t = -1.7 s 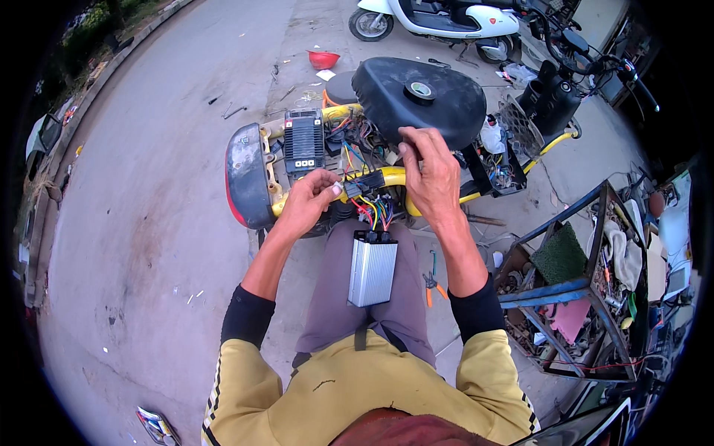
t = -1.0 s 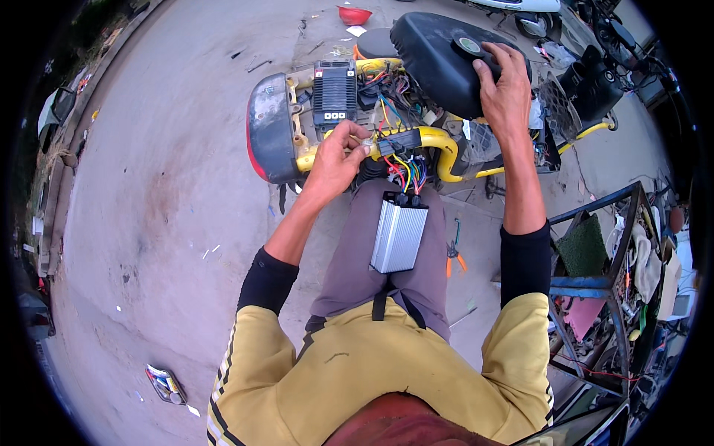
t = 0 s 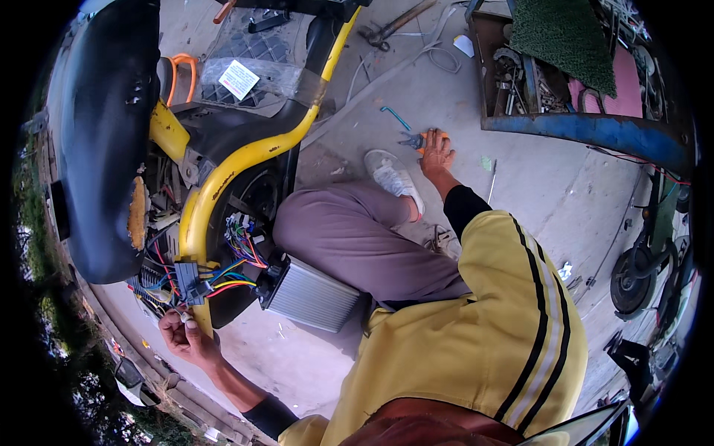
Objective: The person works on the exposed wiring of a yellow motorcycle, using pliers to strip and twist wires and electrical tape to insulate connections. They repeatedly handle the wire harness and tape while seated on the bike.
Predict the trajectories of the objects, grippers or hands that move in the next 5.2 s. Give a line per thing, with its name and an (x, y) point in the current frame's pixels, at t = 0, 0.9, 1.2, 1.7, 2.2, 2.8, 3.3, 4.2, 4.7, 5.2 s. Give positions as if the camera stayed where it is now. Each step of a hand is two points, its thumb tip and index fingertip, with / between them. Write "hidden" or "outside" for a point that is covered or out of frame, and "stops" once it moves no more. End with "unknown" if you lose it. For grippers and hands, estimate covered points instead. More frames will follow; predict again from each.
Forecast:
orange-handled wire stripper pliers: (422, 142) hidden hidden hidden (423, 169) (450, 191) (276, 294) (218, 282) (208, 297) (202, 301)
small white wire connector: (185, 318) (182, 264) (184, 268) (189, 273) (192, 278) (192, 270) (193, 263) (194, 277) (197, 279) (196, 284)
thin yellow and green harness wires: (169, 261) (156, 260) hidden hidden hidden hidden (177, 242) (170, 257) (167, 258) (165, 261)
left hand: (187, 321)/(177, 315) (191, 272)/(177, 258) (184, 285)/(176, 272) (189, 286)/(179, 271) (195, 284)/(186, 277) (185, 248)/(172, 241) (193, 268)/(186, 259) (195, 283)/(190, 269) (203, 280)/(192, 281) (202, 284)/(188, 287)
right hand: (420, 159)/(432, 131) (452, 136)/(455, 143) (448, 140)/(452, 144) (442, 150)/(446, 151) (417, 170)/(424, 172) (443, 204)/(436, 194) (287, 309)/(281, 255) (237, 289)/(232, 254) (221, 304)/(249, 274) (215, 307)/(245, 275)

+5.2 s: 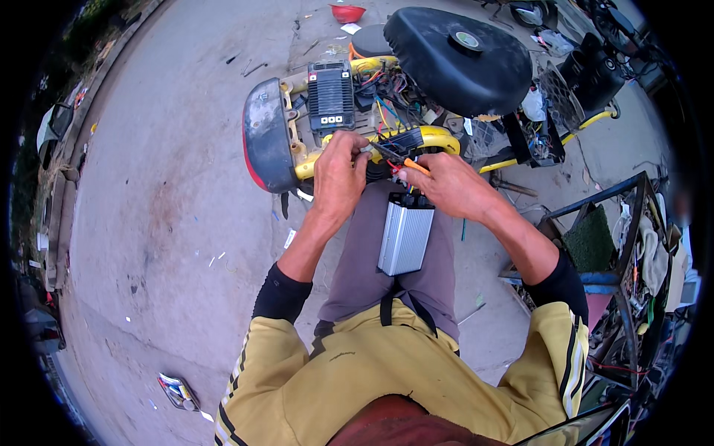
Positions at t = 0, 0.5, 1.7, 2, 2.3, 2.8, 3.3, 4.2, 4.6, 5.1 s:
orange-handled wire stripper pliers: (403, 161) (402, 162) (398, 170) (394, 176) (406, 163) (412, 164) (407, 168) (391, 163) (386, 157) (385, 157)
small white wire connector: (366, 149) (365, 148) (366, 142) (365, 141) (371, 137) (371, 145) (364, 146) (361, 149) (365, 149) (354, 163)
left hand: (364, 154)/(361, 143) (362, 157)/(360, 144) (356, 152)/(353, 151) (357, 153)/(353, 154) (371, 147)/(361, 144) (376, 151)/(369, 138) (367, 152)/(362, 141) (360, 149)/(367, 149) (362, 147)/(371, 155) (360, 146)/(369, 156)
right hand: (401, 172)/(425, 187) (398, 172)/(418, 189) (392, 172)/(395, 197) (395, 160)/(388, 189) (406, 160)/(403, 187) (409, 173)/(424, 185) (406, 180)/(422, 192) (389, 176)/(412, 166) (385, 174)/(406, 162) (385, 175)/(404, 162)

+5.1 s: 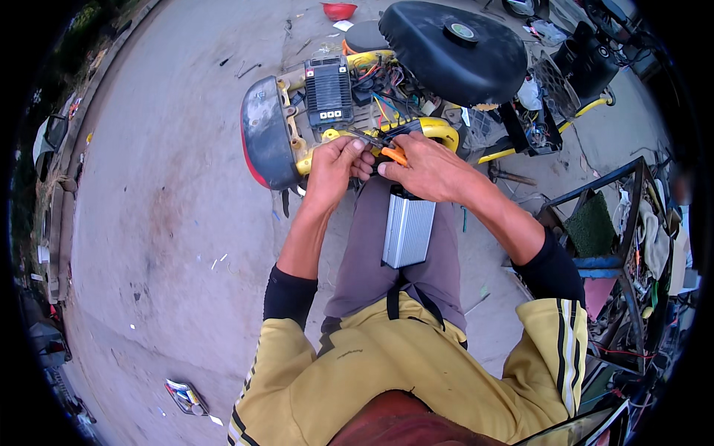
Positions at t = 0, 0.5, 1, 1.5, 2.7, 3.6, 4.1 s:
orange-handled wire stripper pliers: (385, 149) (386, 151) (432, 182) (468, 221) (419, 122) (408, 122) (400, 115)
small white wire connector: (354, 157) (343, 172) (333, 187) (315, 198) hidden hidden hidden
left hand: (359, 140)/(369, 150) (358, 140)/(367, 147) (335, 195)/(335, 182) (318, 208)/(315, 192) (369, 122)/(376, 114) (373, 123)/(368, 100) (373, 99)/(365, 87)
right hand: (386, 167)/(404, 154) (387, 167)/(402, 159) (422, 197)/(415, 187) (458, 226)/(450, 218) (401, 131)/(411, 107) (388, 129)/(401, 105) (391, 122)/(400, 100)

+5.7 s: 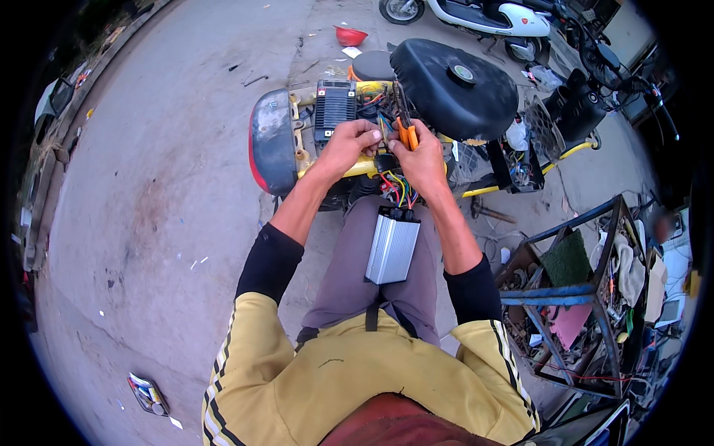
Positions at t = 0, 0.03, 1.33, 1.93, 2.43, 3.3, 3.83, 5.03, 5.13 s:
orange-handled wire stripper pliers: (405, 126) (405, 126) (417, 117) (416, 118) (410, 128) (418, 120) stops
right hand: (390, 141)/(397, 126) (389, 140)/(397, 124) (399, 132)/(404, 122) (403, 132)/(406, 121) (397, 144)/(402, 128) (394, 137)/(399, 127) (397, 132)/(402, 121) stops

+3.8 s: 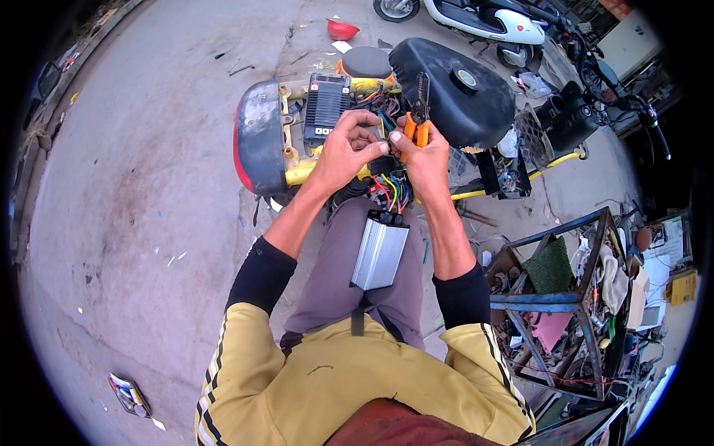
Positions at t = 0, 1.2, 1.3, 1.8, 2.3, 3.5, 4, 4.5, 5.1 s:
orange-handled wire stripper pliers: (418, 119) (420, 119) (420, 120) (409, 170) (398, 168) (397, 166) (398, 167) (404, 168) (508, 150)
left hand: (382, 141)/(378, 129) (382, 143)/(383, 138) (381, 144)/(381, 138) (377, 144)/(379, 139) (371, 142)/(374, 137) (373, 142)/(375, 136) (375, 143)/(375, 138) (378, 144)/(376, 141) (376, 146)/(374, 144)
right hand: (393, 133)/(399, 123) (394, 133)/(399, 123) (396, 135)/(401, 127) (407, 184)/(421, 162) (400, 188)/(410, 163) (401, 183)/(408, 165) (406, 181)/(412, 168) (408, 186)/(421, 167) (489, 153)/(515, 143)

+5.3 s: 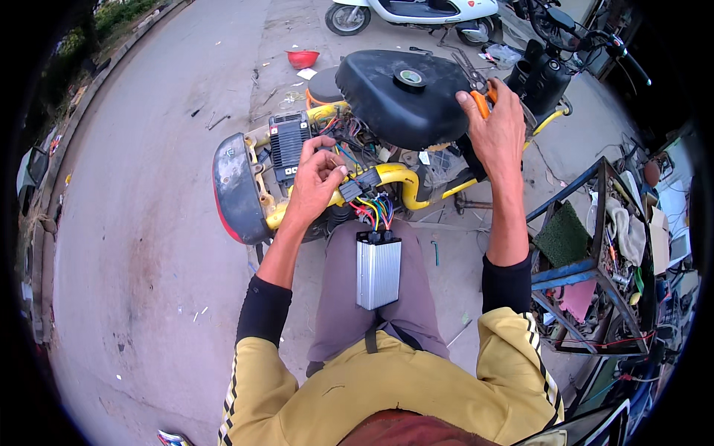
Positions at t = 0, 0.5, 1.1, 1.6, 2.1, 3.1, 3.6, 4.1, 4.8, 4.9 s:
orange-handled wire stripper pliers: (481, 91) (449, 83) (456, 88) stops
multicolored controller wire bundle: (375, 211) (375, 211) (373, 207) (378, 208) (386, 209) (359, 199) (360, 200) (365, 208) (359, 209) (357, 207)
left hand: (343, 170)/(342, 167) (342, 169)/(341, 164) (340, 168)/(340, 162) (335, 170)/(335, 166) (336, 171)/(337, 165) (336, 169)/(337, 165) (334, 162)/(341, 163) (341, 178)/(336, 168) (348, 184)/(347, 184) (345, 182)/(343, 184)
right hand: (458, 95)/(491, 84) (453, 90)/(470, 74) (382, 217)/(388, 202) (383, 220)/(390, 194) (393, 220)/(397, 195) (358, 189)/(360, 180) (364, 185)/(363, 182) (367, 182)/(364, 181) (360, 187)/(360, 179) (358, 187)/(359, 180)

